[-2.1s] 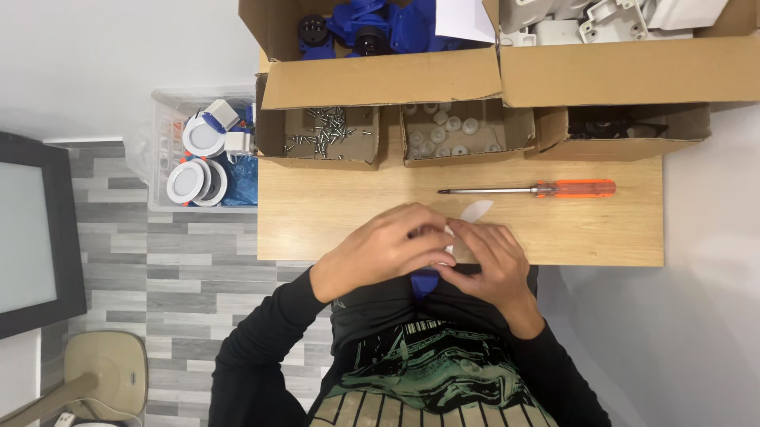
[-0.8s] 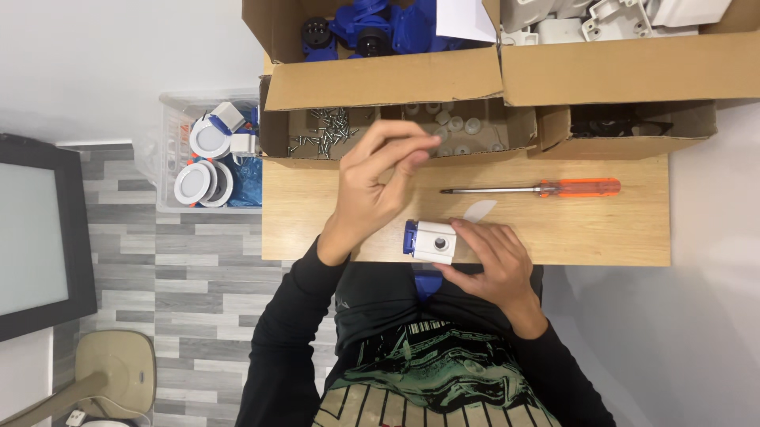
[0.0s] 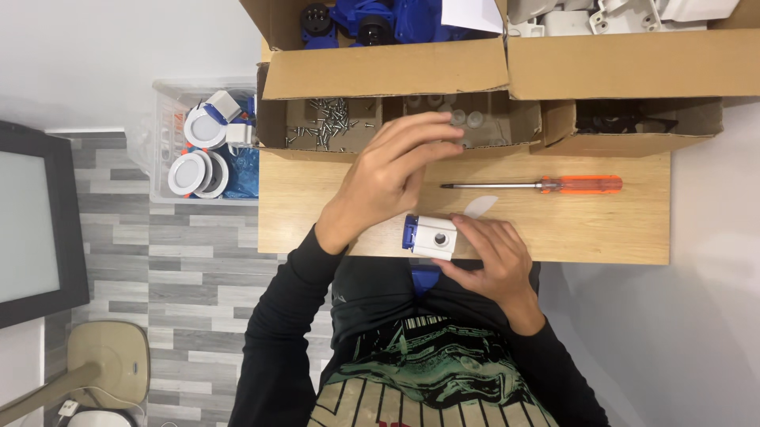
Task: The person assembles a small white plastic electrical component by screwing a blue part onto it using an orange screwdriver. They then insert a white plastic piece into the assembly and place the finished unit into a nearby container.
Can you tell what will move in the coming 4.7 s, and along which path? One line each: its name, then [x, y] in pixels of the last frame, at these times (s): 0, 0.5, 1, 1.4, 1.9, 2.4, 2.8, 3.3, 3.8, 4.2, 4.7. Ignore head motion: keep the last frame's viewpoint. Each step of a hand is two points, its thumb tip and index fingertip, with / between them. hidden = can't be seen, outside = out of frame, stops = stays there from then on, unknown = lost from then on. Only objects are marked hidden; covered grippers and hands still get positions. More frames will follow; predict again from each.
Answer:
white and blue electrical socket: [430, 237] [429, 251] [402, 232] [396, 224] [420, 216] stops
orange-handled screwdriver: [544, 185] [544, 185] [544, 185] [567, 206] [565, 264] [545, 252] [546, 251] [538, 249] stops
left hand: [422, 146]/[461, 151] [431, 263]/[452, 269] [394, 262]/[420, 227] [404, 250]/[403, 211] [441, 232]/[437, 203] stops
right hand: [436, 255]/[454, 215] [470, 256]/[483, 220] [561, 191]/[571, 169] [587, 219]/[612, 211] [629, 284]/[621, 270] [605, 270]/[596, 255] [609, 261]/[597, 252] [583, 267]/[579, 249] [578, 280]/[585, 257] [583, 268]/[586, 250] [586, 253]/[574, 247]

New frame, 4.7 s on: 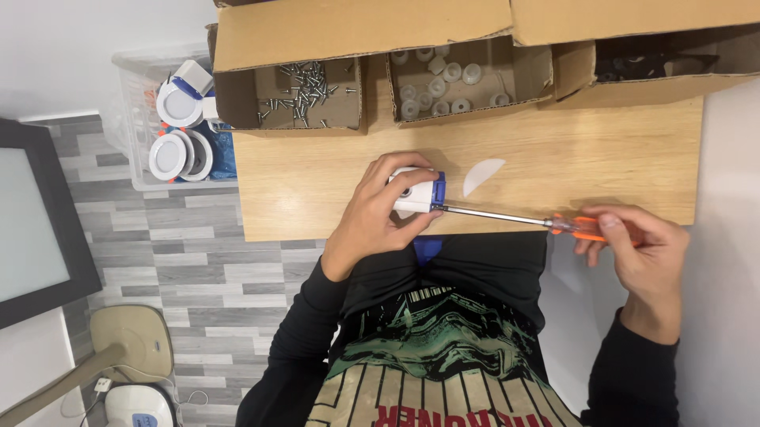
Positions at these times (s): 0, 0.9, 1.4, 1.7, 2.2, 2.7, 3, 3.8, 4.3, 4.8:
right hand: [602, 218]/[589, 212] [597, 234]/[599, 218] [608, 225]/[596, 215] [604, 249]/[615, 227] [606, 232]/[601, 216] [612, 233]/[597, 207] [600, 240]/[607, 220] [598, 241]/[613, 226] [607, 233]/[611, 215] [626, 215]/[610, 199]

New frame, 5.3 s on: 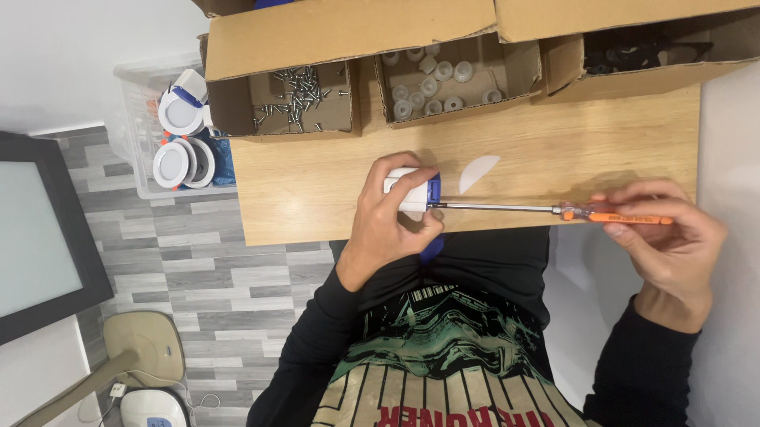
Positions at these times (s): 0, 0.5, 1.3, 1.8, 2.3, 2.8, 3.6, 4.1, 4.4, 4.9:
white and blue electrical socket: [412, 190] [411, 192] [413, 196] [411, 190] [405, 183] [407, 186] [421, 179] stops
orange-handled screwdriver: [559, 210] [561, 211] [568, 210] [582, 215] [631, 195] [610, 187] [581, 204] [573, 205] [567, 210] [561, 211]
small metal screw: [435, 205] [435, 204] [437, 202] [403, 173] [354, 131] hidden hidden hidden hidden hidden
left hand: [427, 205]/[434, 171] [426, 208]/[434, 173] [433, 208]/[437, 176] [446, 212]/[442, 198] [358, 149]/[342, 144] [424, 213]/[404, 173] [442, 197]/[435, 176] [448, 198]/[446, 170] stops
right hand: [605, 228]/[618, 213] [601, 235]/[621, 211] [606, 230]/[626, 217] [624, 233]/[630, 216] [673, 220]/[684, 207] [675, 202]/[681, 187] [658, 208]/[652, 200] [647, 206]/[639, 198] [631, 206]/[616, 224] [607, 222]/[599, 206]

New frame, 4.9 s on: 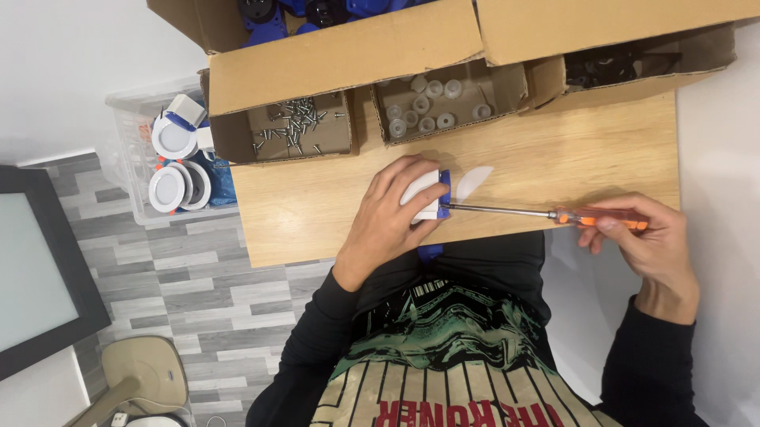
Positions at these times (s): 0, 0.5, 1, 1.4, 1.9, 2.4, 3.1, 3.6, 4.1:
right hand: [599, 224]/[590, 208] [589, 239]/[602, 222] [603, 221]/[610, 206] [598, 235]/[599, 200] [600, 227]/[609, 217] [600, 224]/[605, 208] [601, 219]/[607, 201] [608, 210]/[596, 201] [596, 231]/[621, 208]

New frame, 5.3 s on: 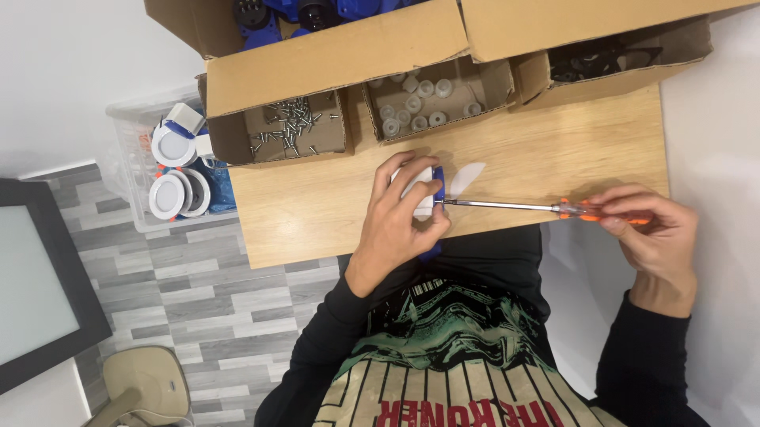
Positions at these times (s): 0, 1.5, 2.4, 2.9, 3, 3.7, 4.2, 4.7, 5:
white and blue electrical socket: [418, 191] [422, 199] [428, 205] [430, 216] [429, 215] [432, 217] [428, 229] [430, 220] [429, 223]
orange-handled screwdriver: [557, 208] [593, 196] [575, 214] [571, 226] [570, 226] [563, 221] [563, 228] [573, 199] [583, 173]
small metal screw: hidden hidden hidden [452, 226] [452, 226] [448, 230] [443, 252] hidden hidden
left hand: [437, 203]/[438, 191] [356, 164]/[336, 159] [456, 226]/[438, 197] [458, 233]/[445, 213] [459, 233]/[446, 211] [453, 233]/[453, 214] [452, 242]/[451, 222] [454, 235]/[455, 211] [456, 240]/[457, 214]
right hand: [601, 222]/[607, 211] [638, 225]/[647, 214] [646, 221]/[637, 211] [641, 232]/[632, 222] [639, 234]/[631, 222] [619, 225]/[611, 214] [609, 246]/[610, 224] [618, 213]/[627, 197] [631, 166]/[614, 166]

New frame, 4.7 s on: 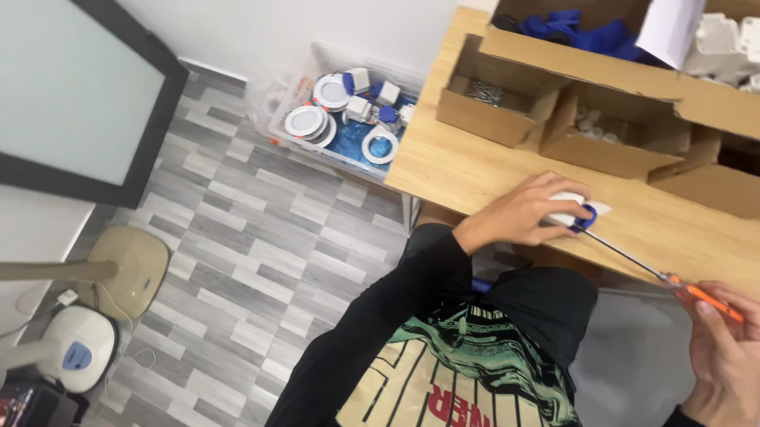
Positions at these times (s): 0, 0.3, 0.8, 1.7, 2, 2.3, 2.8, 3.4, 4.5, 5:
white and blue electrical socket: [570, 211] [571, 211] [579, 215] [600, 211] [598, 203] [594, 196] stops
small metal screw: hidden hidden hidden [607, 226] [608, 218] [600, 212] [603, 203] [604, 212] [520, 153] hidden
left hand: [575, 237]/[590, 217] [578, 240]/[592, 219] [579, 237]/[596, 221] [589, 228]/[605, 217] [587, 219]/[605, 211] [584, 214]/[603, 204] [579, 212]/[599, 203] [590, 214]/[607, 205] [556, 142]/[557, 142] [577, 162]/[576, 150]
right hand: [703, 306]/[718, 294] [716, 287]/[698, 283] unknown

